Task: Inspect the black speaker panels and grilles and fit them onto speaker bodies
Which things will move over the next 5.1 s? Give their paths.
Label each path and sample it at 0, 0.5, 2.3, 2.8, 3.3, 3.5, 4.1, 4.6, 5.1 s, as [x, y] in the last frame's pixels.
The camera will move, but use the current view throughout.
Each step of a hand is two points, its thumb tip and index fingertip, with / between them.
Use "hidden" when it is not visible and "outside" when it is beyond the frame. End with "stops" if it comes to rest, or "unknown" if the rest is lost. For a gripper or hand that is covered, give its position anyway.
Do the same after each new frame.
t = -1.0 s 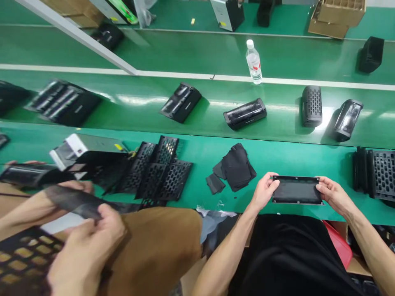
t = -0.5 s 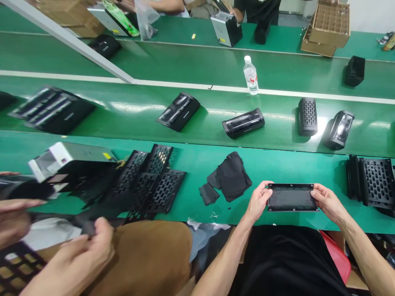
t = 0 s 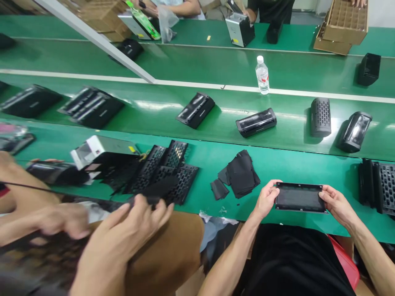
black perforated grille panel: [301, 197] [299, 198] [284, 171] [280, 179] [279, 179] [277, 178] [281, 184] hidden hidden
black speaker body: [355, 132] [355, 132] [355, 132] [343, 148] [332, 162] [314, 164] [302, 164] [298, 156] [307, 160]
left hand: [281, 189]/[282, 184] [280, 190]/[282, 184] [273, 156]/[293, 164] [267, 166]/[295, 168] [260, 170]/[290, 169] [261, 170]/[288, 163] [265, 172]/[295, 158] [264, 169]/[265, 146] [268, 175]/[258, 133]

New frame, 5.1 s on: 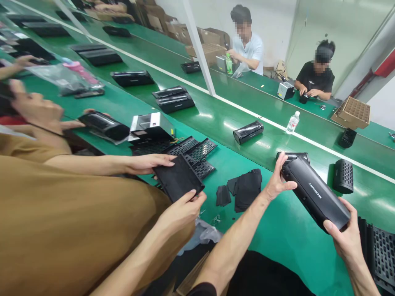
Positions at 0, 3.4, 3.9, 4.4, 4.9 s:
black perforated grille panel: hidden [304, 228] [336, 169] hidden hidden
black speaker body: [315, 194] [301, 236] [334, 172] hidden hidden
left hand: [298, 185]/[291, 158] [290, 205]/[286, 204] unknown
right hand: [325, 215]/[338, 199] [316, 247]/[311, 239] [339, 178]/[331, 183] [322, 190]/[323, 197] [253, 202]/[252, 205]

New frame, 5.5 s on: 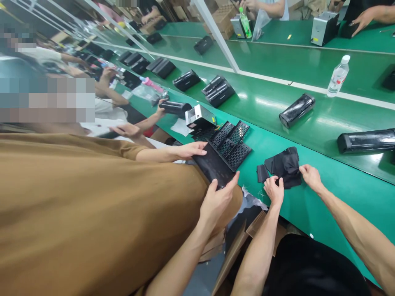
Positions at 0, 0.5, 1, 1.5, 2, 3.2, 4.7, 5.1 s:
black mesh fabric piece: [290, 166] [376, 184] [358, 202] [332, 197] [341, 222] [347, 201] [320, 197] [311, 198]
black perforated grille panel: hidden outside outside [386, 213] [360, 196] [351, 200] [321, 197] [318, 197]
left hand: [217, 178]/[224, 170] [300, 171]/[292, 167] [369, 200]/[357, 195] [344, 197]/[331, 192] [343, 206]/[340, 201] [338, 185]/[326, 182] [288, 177]/[296, 183] [278, 187]/[295, 176]
right hand: [300, 167]/[301, 173] [382, 182]/[377, 185] outside outside [340, 204]/[333, 213] [368, 201]/[366, 201] [338, 188]/[337, 186] [337, 194]/[341, 185]

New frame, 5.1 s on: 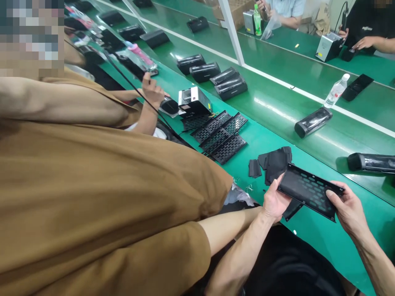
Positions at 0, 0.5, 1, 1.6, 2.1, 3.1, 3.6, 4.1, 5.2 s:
black speaker body: [372, 164] [372, 164] [372, 164] [372, 164] [372, 164] [372, 164] [372, 164] [372, 164] [394, 162]
black mesh fabric piece: [304, 192] [303, 195] [285, 189] [282, 196] [289, 191] [315, 193] [318, 190] [319, 190] [318, 175]
black perforated grille panel: [310, 192] [308, 193] [289, 189] [284, 194] [290, 189] [317, 192] [320, 189] [321, 189] [322, 173]
left hand: [277, 179]/[291, 172] [272, 176]/[300, 171] [267, 176]/[298, 179] [261, 179]/[292, 179] [266, 175]/[284, 171] [300, 180]/[302, 175] [303, 177]/[305, 173] [306, 177]/[307, 173] [313, 157]/[334, 169]
right hand: [326, 190]/[329, 185] [319, 200]/[325, 192] [304, 203]/[288, 204] [311, 205]/[306, 214] [311, 199]/[307, 200] [337, 195]/[333, 201] [343, 191]/[337, 198] [339, 191]/[334, 193] [391, 161]/[390, 162]

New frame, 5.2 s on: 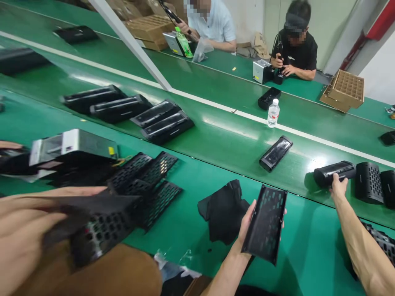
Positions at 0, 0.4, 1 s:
black speaker body: [334, 173] [329, 167] [302, 225]
black mesh fabric piece: [265, 224] [267, 212] hidden
black perforated grille panel: [265, 224] [267, 212] [272, 235]
left hand: [257, 199]/[281, 208] [248, 194]/[280, 200] [263, 218]/[303, 210]
right hand: [333, 171]/[333, 171] [329, 161]/[323, 160] [305, 239]/[317, 193]

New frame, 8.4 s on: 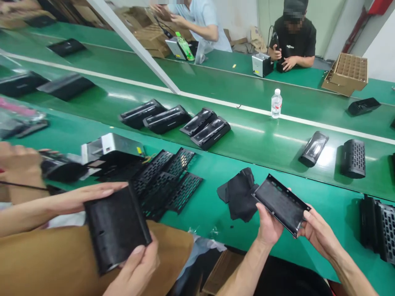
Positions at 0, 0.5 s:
black fabric-lined grille panel: [281, 204] [274, 197]
left hand: [257, 197]/[277, 187] [247, 192]/[279, 183]
right hand: [305, 209]/[298, 205] [287, 203]/[288, 202]

